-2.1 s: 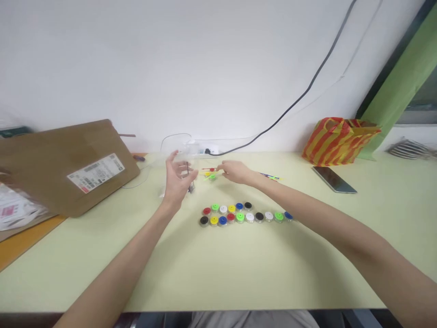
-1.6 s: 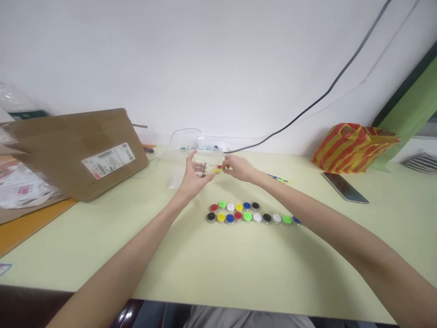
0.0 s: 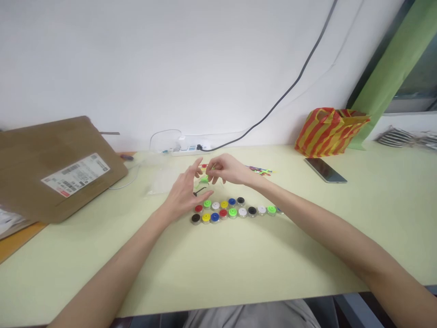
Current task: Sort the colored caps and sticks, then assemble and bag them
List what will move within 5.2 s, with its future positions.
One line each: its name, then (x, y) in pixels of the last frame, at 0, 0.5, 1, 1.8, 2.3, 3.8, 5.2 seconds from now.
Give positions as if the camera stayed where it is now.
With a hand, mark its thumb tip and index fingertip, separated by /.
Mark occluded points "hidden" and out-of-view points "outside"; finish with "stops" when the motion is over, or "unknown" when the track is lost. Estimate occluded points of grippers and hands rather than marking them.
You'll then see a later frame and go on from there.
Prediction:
clear plastic bag: (199, 180) (198, 178) (195, 180) (198, 163) (181, 156) (209, 180) (188, 163)
green cap-and-stick spinner: (203, 179) (198, 180) (196, 189) (207, 172) (184, 158) (214, 185) (193, 168)
yellow cap-and-stick spinner: (200, 171) (200, 171) (200, 171) hidden hidden (220, 133) (180, 164)
left hand: (212, 191)/(202, 158) (207, 186)/(199, 160) (203, 187)/(198, 159) (215, 185)/(212, 170) (197, 168)/(197, 168) (221, 193)/(219, 176) (202, 172)/(195, 161)
right hand: (211, 174)/(209, 177) (208, 172)/(208, 171) (199, 183)/(198, 189) (210, 158)/(203, 173) (224, 164)/(211, 149) (242, 129)/(225, 137) (224, 130)/(216, 136)

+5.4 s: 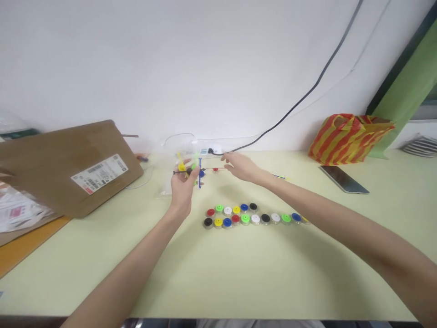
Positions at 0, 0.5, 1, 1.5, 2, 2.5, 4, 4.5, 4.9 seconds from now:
clear plastic bag: (189, 164) (198, 175) (217, 182) (227, 183) (226, 190) (227, 186) (239, 170) (237, 174) (230, 168)
green cap-and-stick spinner: (197, 164) (207, 182) (217, 188) (230, 190) (228, 196) (225, 191) (236, 182) (234, 191) (229, 182)
yellow cap-and-stick spinner: (182, 167) (198, 185) (210, 179) (219, 184) (221, 186) (217, 181) (227, 178) (225, 187) (219, 178)
red cap-and-stick spinner: (216, 169) (221, 154) (228, 131) (224, 160) (238, 157) (227, 176) (239, 170) (240, 179) (232, 171)
left hand: (202, 166)/(193, 161) (197, 165)/(205, 168) (222, 177)/(220, 170) (231, 187)/(227, 172) (232, 188)/(232, 178) (228, 181)/(226, 170) (237, 193)/(229, 168) (239, 200)/(235, 178) (234, 191)/(229, 176)
right hand: (227, 163)/(223, 161) (226, 157)/(227, 161) (241, 128)/(240, 134) (241, 148)/(227, 159) (250, 140)/(242, 150) (242, 160)/(238, 168) (245, 140)/(230, 134) (241, 136)/(229, 131) (237, 151)/(230, 126)

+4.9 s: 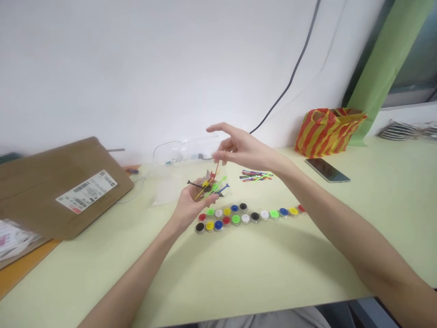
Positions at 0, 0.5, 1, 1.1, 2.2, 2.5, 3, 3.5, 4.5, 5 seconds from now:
clear plastic bag: (210, 175) (208, 175) (210, 174) (210, 174) (222, 158) (290, 142) (302, 173) stops
green cap-and-stick spinner: (216, 187) (215, 186) (216, 185) (216, 185) (225, 173) (296, 154) hidden hidden hidden hidden
yellow cap-and-stick spinner: (206, 184) (204, 183) (206, 182) (206, 182) (220, 167) hidden hidden hidden hidden hidden
red cap-and-stick spinner: (213, 177) (212, 175) (213, 173) (213, 173) (228, 160) (296, 141) hidden hidden hidden hidden
left hand: (220, 195)/(216, 180) (218, 192)/(214, 184) (218, 191)/(214, 181) (217, 190)/(215, 182) (211, 185)/(214, 178) (206, 180)/(211, 177) (204, 180)/(208, 178) (195, 185)/(199, 179) (237, 217)/(248, 208) (240, 218)/(249, 210)
right hand: (215, 157)/(207, 134) (223, 157)/(206, 140) (222, 156)/(211, 142) (221, 154)/(215, 149) (231, 142)/(232, 146) (295, 127)/(297, 131) (298, 156)/(297, 148) (283, 182)/(273, 175) (276, 190)/(265, 183) (268, 176)/(261, 172)

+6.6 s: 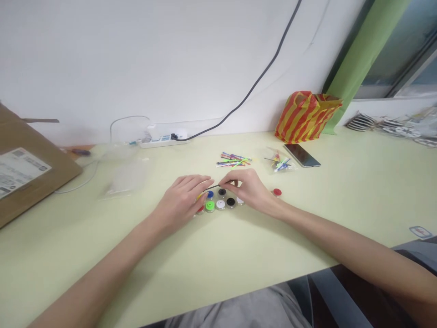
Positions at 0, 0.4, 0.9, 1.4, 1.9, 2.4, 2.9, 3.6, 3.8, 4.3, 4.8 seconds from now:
black stick: (214, 186) (217, 189) (222, 178) (210, 183) (206, 191) (208, 194) (210, 201) (213, 191) (208, 176) (202, 169) (203, 167)
black cap: (222, 192) (222, 192) (226, 181) (214, 193) (212, 195) (210, 196) (213, 201) (215, 191) (209, 175) (203, 170) (203, 169)
left hand: (207, 194)/(217, 184) (208, 195)/(217, 185) (205, 190)/(213, 179) (210, 195)/(210, 197) (211, 200)/(210, 203) (211, 202)/(214, 191) (212, 204)/(216, 197) (203, 194)/(205, 197) (194, 188)/(196, 193) (189, 188)/(192, 196) (192, 190)/(196, 196)
right hand: (224, 185)/(219, 190) (225, 188)/(222, 193) (228, 180)/(228, 185) (213, 193)/(218, 191) (218, 194)/(216, 196) (212, 209)/(215, 198) (215, 208)/(213, 200) (218, 188)/(218, 190) (212, 173)/(212, 175) (208, 166)/(207, 166) (212, 193)/(210, 197)

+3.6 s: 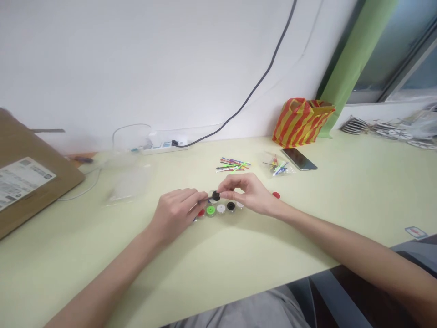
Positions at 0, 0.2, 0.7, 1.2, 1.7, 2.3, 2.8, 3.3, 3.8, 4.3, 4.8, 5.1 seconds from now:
black stick: (214, 196) (208, 181) (202, 174) stops
black cap: (216, 196) (210, 180) (203, 175) stops
blue cap: (211, 200) (211, 200) (211, 200) (210, 199) (201, 178) (194, 187) (198, 187) (198, 187) (213, 199) (216, 203) (216, 205) (214, 208)
blue stick: hidden hidden hidden hidden hidden hidden (238, 162) (222, 161) (216, 200) (218, 204) (219, 205) (217, 209)
left hand: (204, 198)/(206, 201) (196, 193)/(198, 198) (191, 193)/(193, 200) (194, 195)/(198, 201) (200, 194)/(200, 172) (196, 190)/(195, 185) (198, 192)/(198, 183) (198, 193)/(201, 187) (210, 203)/(215, 196) (213, 208)/(218, 204) (214, 210)/(216, 206) (212, 211)/(215, 210)
right hand: (219, 193)/(219, 194) (213, 178)/(213, 180) (209, 171)/(208, 171) (213, 198)/(211, 202) (205, 182)/(206, 186) (236, 159)/(237, 161) (239, 162)/(240, 163) (221, 158)/(227, 164) (214, 197)/(217, 201) (215, 199)/(220, 201) (217, 201)/(220, 208) (216, 204)/(221, 210)

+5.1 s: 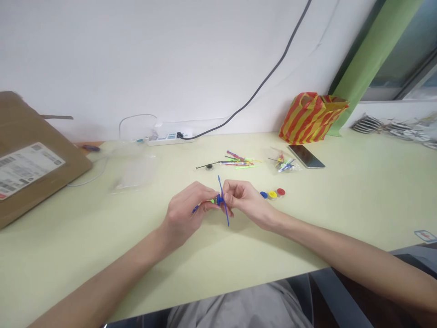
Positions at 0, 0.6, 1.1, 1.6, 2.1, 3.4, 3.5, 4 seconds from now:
blue cap: (220, 200) (220, 196) (219, 179) (209, 172) (201, 167) (204, 164) stops
blue stick: (223, 200) (224, 196) (218, 176) (207, 171) (200, 166) (204, 164) stops
left hand: (217, 202)/(221, 201) (220, 205)/(220, 200) (214, 198)/(209, 191) (196, 183)/(191, 196) (195, 182)/(188, 197) (204, 191)/(206, 194) stops
right hand: (222, 195)/(226, 202) (220, 195)/(227, 197) (216, 178)/(220, 178) (210, 172)/(207, 168) (203, 167)/(201, 163) (260, 164)/(250, 156) (260, 163)/(252, 154) (260, 163)/(256, 164)

